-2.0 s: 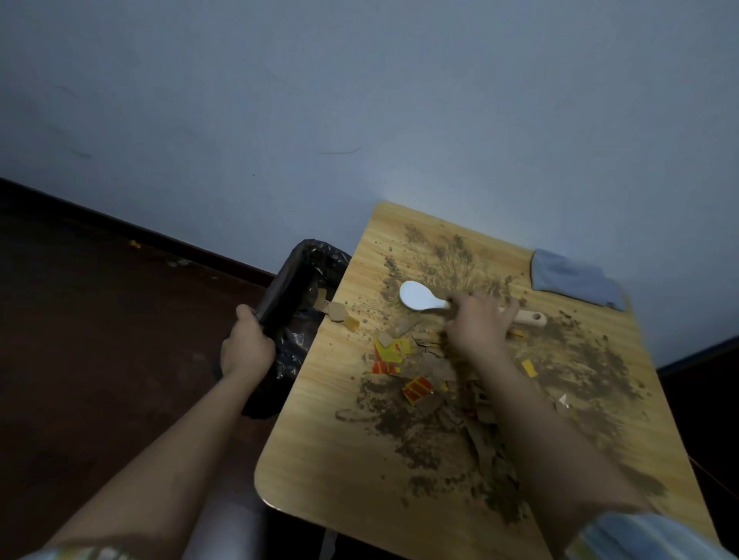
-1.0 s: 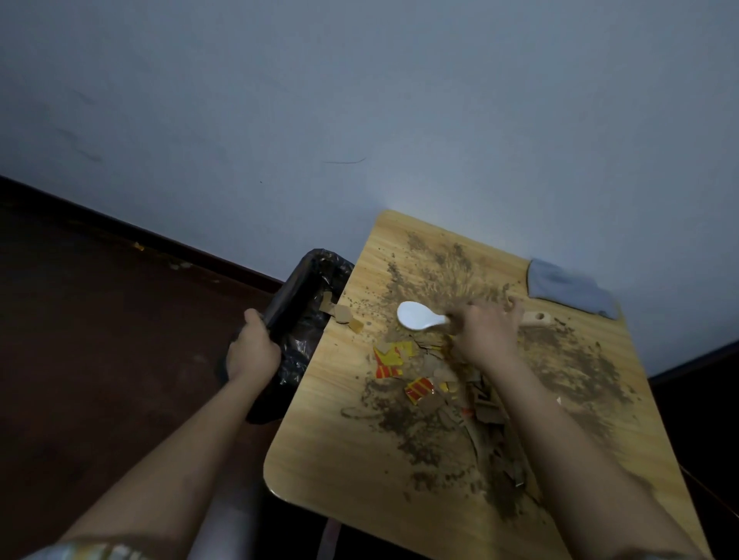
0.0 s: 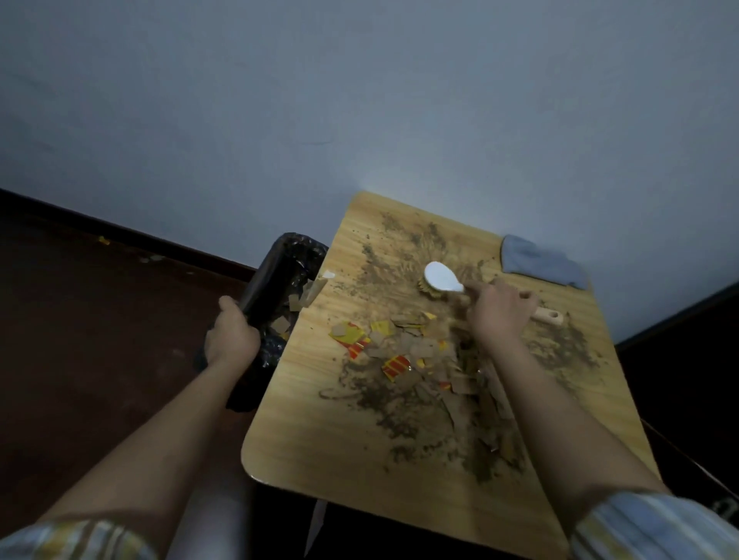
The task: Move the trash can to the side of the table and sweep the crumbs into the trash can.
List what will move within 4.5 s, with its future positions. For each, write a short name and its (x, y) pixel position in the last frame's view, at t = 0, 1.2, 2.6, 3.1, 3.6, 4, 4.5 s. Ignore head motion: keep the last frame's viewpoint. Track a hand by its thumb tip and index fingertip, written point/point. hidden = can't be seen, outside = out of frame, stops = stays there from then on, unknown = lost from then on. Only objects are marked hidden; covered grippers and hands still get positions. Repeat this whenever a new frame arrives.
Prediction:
white-headed brush with wooden handle: (466, 290) (401, 282) (358, 279) (392, 255) (349, 260) (372, 263) (421, 262)
right hand: (477, 301)/(465, 283) (414, 292)/(400, 280) (369, 283)/(350, 268) (406, 265)/(386, 247) (353, 271)/(343, 258) (379, 269)/(363, 252) (430, 269)/(425, 267)

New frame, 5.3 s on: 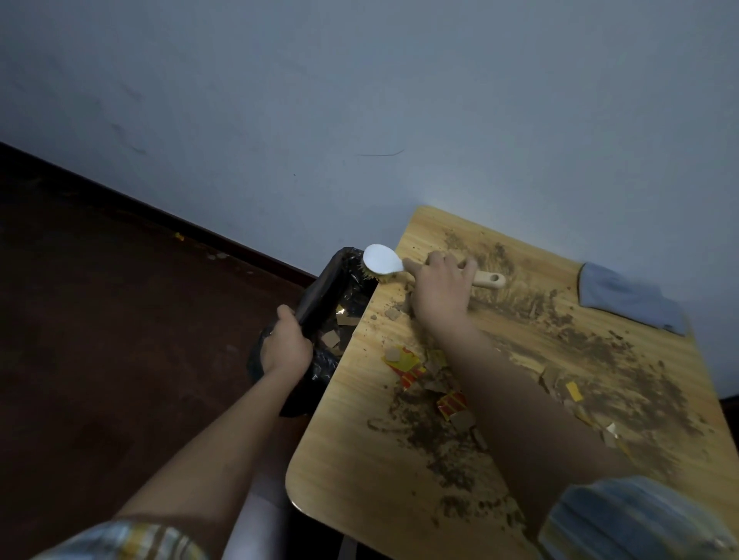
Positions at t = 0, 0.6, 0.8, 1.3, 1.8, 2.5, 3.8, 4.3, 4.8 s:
white-headed brush with wooden handle: (410, 268) (472, 355) (504, 373) (624, 402) (518, 368) (449, 342) (417, 336) (396, 329) (383, 314)
trash can with black bag: (324, 328) (307, 356) (302, 365) (307, 369) (315, 364) (313, 355) stops
pile of cardboard scraps and crumbs: (491, 396) (495, 411) (495, 411) (502, 403) (492, 402) (458, 395) (481, 407) (492, 408) (495, 410)
left hand: (297, 336)/(292, 320) (272, 368)/(268, 351) (266, 376)/(260, 358) (280, 377)/(273, 359) (289, 372)/(283, 358) (285, 365)/(280, 347) stops
right hand: (419, 282)/(406, 260) (478, 357)/(465, 346) (518, 386)/(500, 357) (640, 425)/(626, 412) (527, 379)/(516, 360) (456, 360)/(445, 324) (437, 348)/(411, 318) (414, 338)/(389, 312) (401, 327)/(377, 296)

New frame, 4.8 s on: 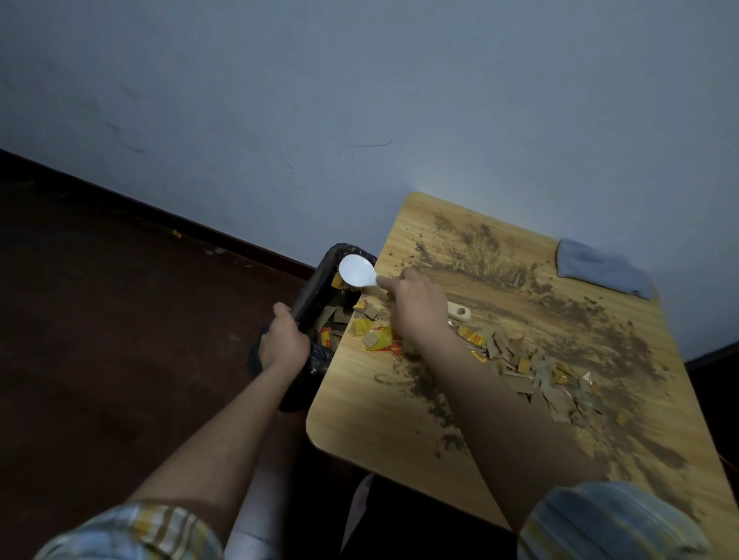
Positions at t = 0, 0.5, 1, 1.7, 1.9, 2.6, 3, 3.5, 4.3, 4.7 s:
white-headed brush with wooden handle: (383, 283) (396, 277) (462, 316) (571, 367) (523, 348) (426, 309) (439, 305) (427, 285) (427, 307) (385, 293)
pile of cardboard scraps and crumbs: (485, 359) (487, 358) (465, 357) (477, 364) (467, 364) (440, 359) (439, 357) (436, 358) (440, 362) (467, 368)
left hand: (293, 332)/(290, 317) (293, 335)/(288, 319) (296, 343)/(290, 328) (309, 346)/(303, 333) (306, 347)/(301, 334) (287, 338)/(285, 324) (287, 334)/(284, 322) (286, 328)/(284, 313) (288, 337)/(286, 324) (282, 340)/(280, 327)
right hand: (400, 293)/(377, 268) (407, 291)/(392, 265) (471, 320)/(456, 313) (588, 379)/(573, 371) (530, 354)/(519, 348) (436, 317)/(426, 311) (443, 307)/(433, 293) (438, 291)/(423, 280) (436, 311)/(420, 302) (396, 303)/(380, 292)

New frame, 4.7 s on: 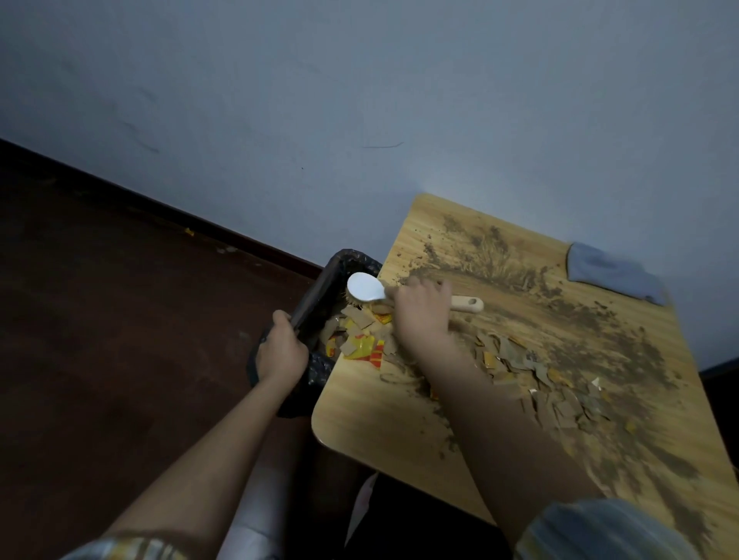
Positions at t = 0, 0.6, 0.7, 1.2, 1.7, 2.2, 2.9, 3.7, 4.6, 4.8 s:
white-headed brush with wooden handle: (393, 293) (424, 308) (415, 304) (401, 290) (402, 311) (401, 296) (392, 314) (396, 303) (383, 304) (410, 296)
pile of cardboard scraps and crumbs: (473, 369) (461, 366) (462, 366) (487, 368) (490, 370) (482, 371) (497, 383) (499, 380) (498, 371) (499, 372)
left hand: (290, 337)/(288, 324) (295, 339)/(293, 325) (295, 339)/(293, 325) (286, 344)/(282, 329) (296, 346)/(293, 335) (282, 343)/(278, 333) (280, 348)/(277, 338) (281, 344)/(279, 334) (285, 340)/(283, 333) (287, 342)/(285, 333)
right hand: (403, 303)/(388, 292) (439, 318)/(416, 301) (427, 314)/(407, 297) (419, 300)/(396, 280) (409, 321)/(396, 304) (412, 311)/(394, 290) (398, 323)/(386, 306) (405, 313)/(390, 300) (392, 314)/(381, 293) (422, 310)/(405, 289)

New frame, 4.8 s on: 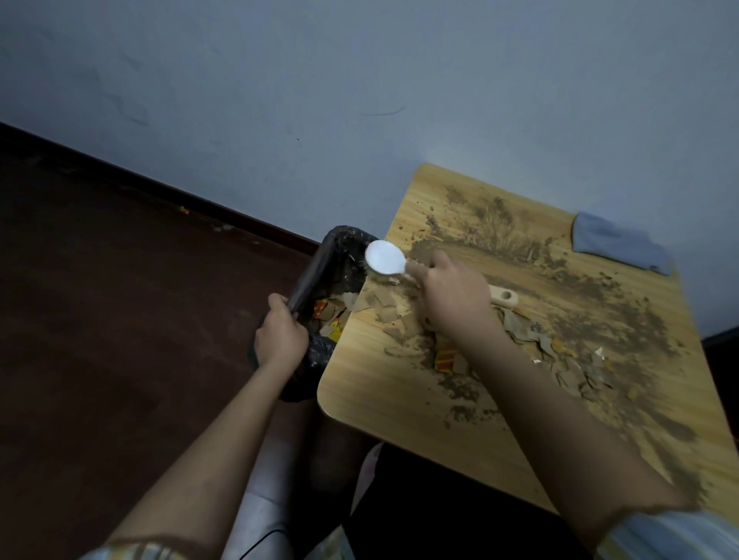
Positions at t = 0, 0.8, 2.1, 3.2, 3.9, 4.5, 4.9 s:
white-headed brush with wooden handle: (413, 268) (393, 268) (565, 323) (460, 286) (457, 294) (454, 270) (418, 266)
pile of cardboard scraps and crumbs: (505, 343) (514, 349) (491, 351) (476, 346) (477, 350) (475, 344) (495, 346)
left hand: (290, 318)/(287, 309) (285, 319)/(283, 310) (313, 319)/(309, 308) (284, 322)/(282, 308) (274, 321)/(273, 307) (282, 315)/(282, 301) (279, 316)/(279, 301)
right hand: (426, 282)/(409, 261) (411, 282)/(389, 264) (578, 332)/(557, 314) (470, 297)/(455, 271) (464, 303)/(452, 287) (469, 274)/(447, 264) (432, 270)/(411, 257)

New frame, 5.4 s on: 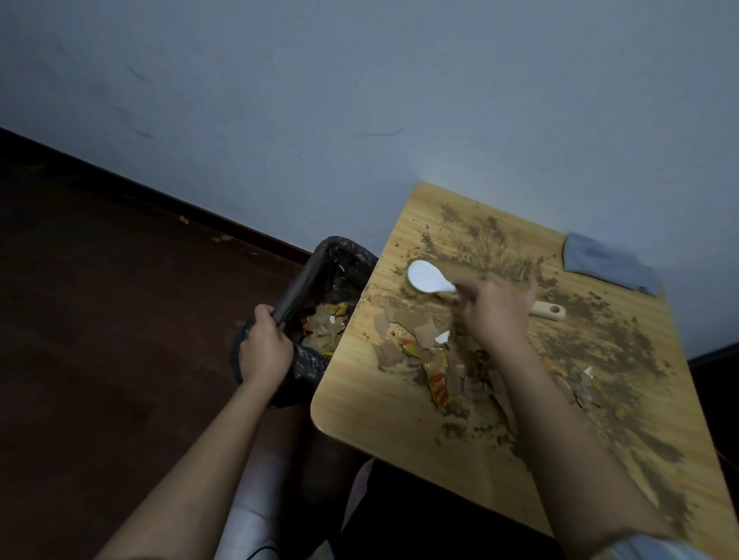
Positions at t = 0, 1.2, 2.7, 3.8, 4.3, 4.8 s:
white-headed brush with wooden handle: (460, 290) (377, 279) (409, 320) (409, 368) (413, 396) (414, 415)
trash can with black bag: (308, 320) (305, 328) (306, 339) (305, 430) (305, 434) (305, 439)
pile of cardboard scraps and crumbs: (473, 367) (493, 371) (493, 373) (517, 401) stops
left hand: (272, 330)/(272, 318) (266, 338)/(267, 325) (268, 349)/(267, 335) (262, 425)/(258, 414) (263, 427)/(259, 418) (264, 431)/(260, 422)
right hand: (471, 295)/(453, 279) (390, 284)/(372, 279) (421, 322)/(404, 305) (423, 374)/(403, 358) (417, 401)/(405, 388) (419, 421)/(402, 401)

